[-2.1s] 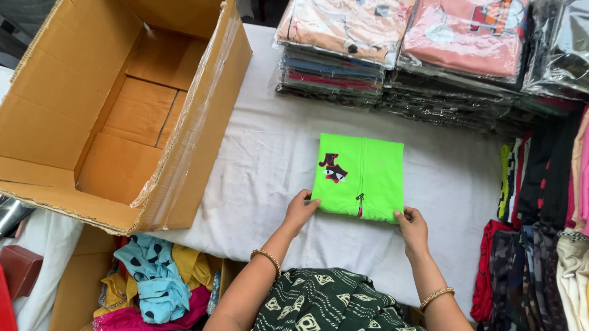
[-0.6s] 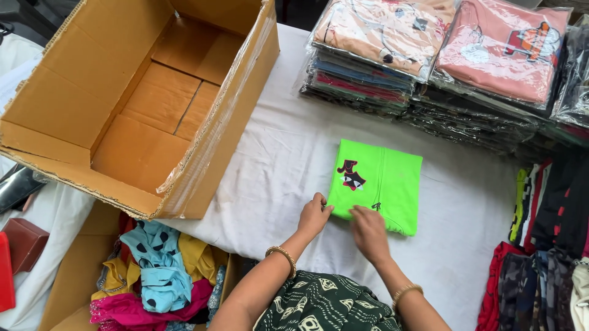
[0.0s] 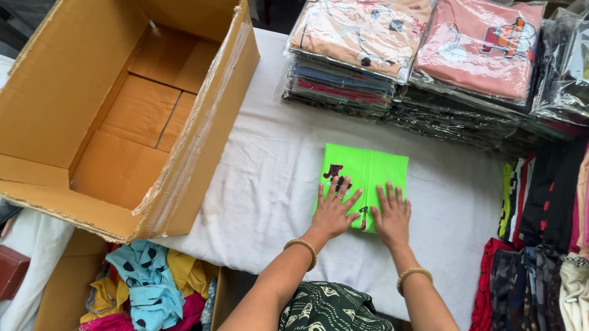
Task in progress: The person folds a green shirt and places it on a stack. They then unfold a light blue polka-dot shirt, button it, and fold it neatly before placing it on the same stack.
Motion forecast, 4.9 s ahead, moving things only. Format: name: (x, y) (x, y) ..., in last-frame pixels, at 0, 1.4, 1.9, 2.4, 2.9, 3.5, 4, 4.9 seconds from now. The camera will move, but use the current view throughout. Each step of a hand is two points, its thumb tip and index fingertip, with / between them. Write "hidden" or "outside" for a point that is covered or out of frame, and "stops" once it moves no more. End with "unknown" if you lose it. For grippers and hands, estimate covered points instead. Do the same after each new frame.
neon green folded shirt: (364, 182) (365, 183) (364, 188) (435, 225) outside outside outside hidden
light blue polka-dot shirt: (147, 283) (147, 283) hidden hidden hidden hidden hidden (160, 267)
left hand: (359, 214)/(361, 190) (307, 189)/(309, 188) (330, 210)/(325, 203) (405, 231)/(399, 218) outside outside outside (179, 294)/(144, 288)
right hand: (371, 207)/(379, 186) (442, 211)/(425, 206) (404, 220)/(401, 210) (499, 253)/(491, 238) outside outside outside (327, 258)/(319, 219)

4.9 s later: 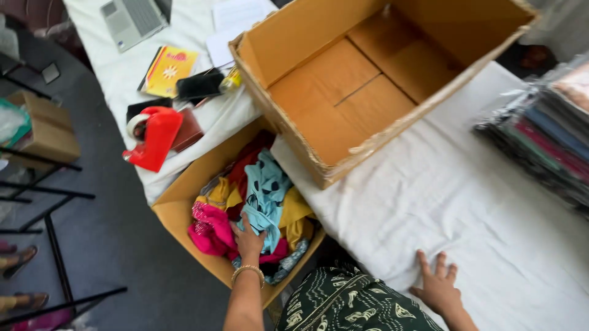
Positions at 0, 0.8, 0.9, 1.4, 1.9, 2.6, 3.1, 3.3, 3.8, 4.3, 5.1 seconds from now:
light blue polka-dot shirt: (263, 200) (530, 302) (561, 311) (532, 286) outside outside (504, 309) (492, 303) (488, 301) outside (536, 309)
left hand: (262, 231)/(242, 209) (436, 284)/(473, 238) (420, 261)/(440, 215) (425, 294)/(439, 291) (474, 261)/(495, 256) outside (402, 283)/(410, 274) (422, 276)/(420, 271) (459, 229)/(459, 214) (505, 182)/(510, 174) (452, 202)/(461, 174)
right hand: (408, 290)/(419, 251) (564, 300)/(548, 271) outside (511, 312)/(498, 303) outside outside outside/(525, 328) outside outside outside outside

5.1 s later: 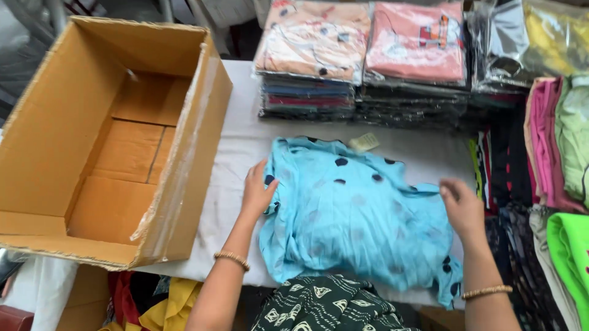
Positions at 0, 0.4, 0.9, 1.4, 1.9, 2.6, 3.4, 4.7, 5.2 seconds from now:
light blue polka-dot shirt: (354, 216) (351, 225) (343, 215) (328, 225) (329, 225) (323, 224) (328, 221) stops
left hand: (277, 181)/(265, 159) (291, 230)/(275, 214) (213, 207)/(212, 199) (300, 289)/(304, 279) (305, 219)/(298, 218) (296, 217)/(289, 211) (319, 256)/(322, 249) (338, 243)/(336, 246) (339, 246)/(337, 243)
right hand: (444, 188)/(445, 179) (439, 244)/(454, 244) (480, 215)/(473, 219) (383, 292)/(379, 281) (338, 243)/(344, 231) (400, 218)/(393, 213) (365, 239)/(361, 231) (344, 247)/(344, 243) (346, 243)/(346, 239)

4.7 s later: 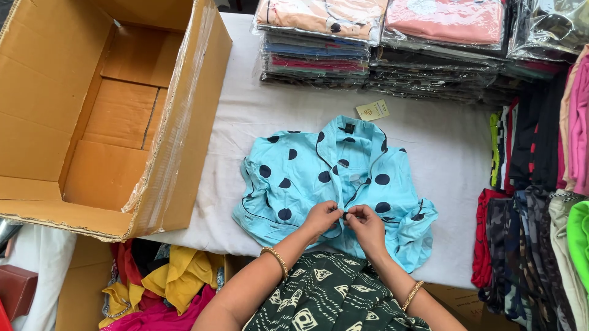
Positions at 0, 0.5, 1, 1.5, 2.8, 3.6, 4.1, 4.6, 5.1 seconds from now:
left hand: (342, 211)/(341, 214) (344, 214)/(342, 211) (348, 209)/(344, 207) (340, 199)/(337, 188) (339, 202)/(337, 198) (331, 185)/(330, 179) (337, 202)/(333, 198) (342, 201)/(340, 200) (346, 204)/(347, 204)
right hand: (349, 215)/(349, 212) (351, 211)/(351, 207) (357, 206)/(364, 205) (361, 199)/(361, 188) (347, 199)/(343, 202) (359, 194)/(356, 190) (352, 208)/(358, 205) (350, 206)/(355, 202) (354, 202)/(358, 200)

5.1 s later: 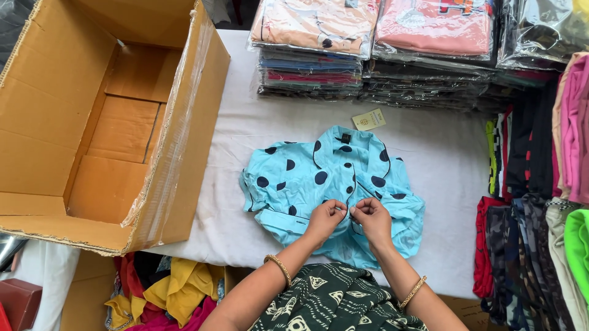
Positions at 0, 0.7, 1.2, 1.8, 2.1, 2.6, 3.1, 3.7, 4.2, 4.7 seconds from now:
left hand: (345, 211)/(346, 211) (345, 215)/(343, 208) (344, 215)/(341, 210) (327, 189)/(328, 178) (325, 200)/(325, 194) (324, 182)/(324, 179) (332, 201)/(328, 193) (344, 209)/(338, 209) (340, 206)/(345, 205) (347, 214)/(344, 206)
right hand: (352, 209)/(357, 207) (350, 209)/(355, 206) (350, 208)/(357, 206) (364, 200)/(361, 192) (355, 206)/(352, 190) (356, 197)/(357, 186) (359, 199)/(362, 195) (354, 210)/(354, 205) stops

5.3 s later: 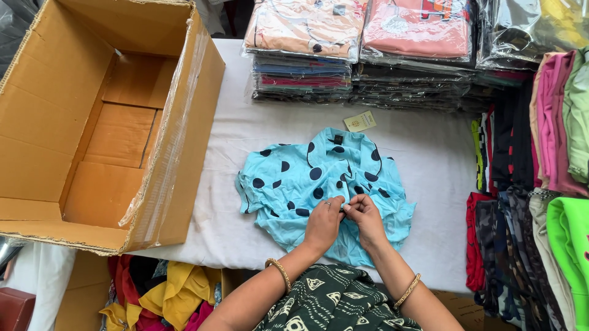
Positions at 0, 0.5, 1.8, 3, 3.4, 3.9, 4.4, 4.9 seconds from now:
left hand: (342, 213)/(342, 198) (325, 179)/(324, 173) (312, 200)/(304, 190) (292, 215)/(292, 206) (314, 224)/(311, 220) (318, 219)/(316, 218) (322, 222)/(322, 213) (323, 210)/(327, 197)
right hand: (346, 206)/(351, 202) (373, 194)/(371, 190) (338, 221)/(343, 222) (315, 226)/(313, 218) (320, 223)/(322, 221) (325, 219)/(328, 218) (331, 214)/(327, 218) (335, 202)/(334, 200)

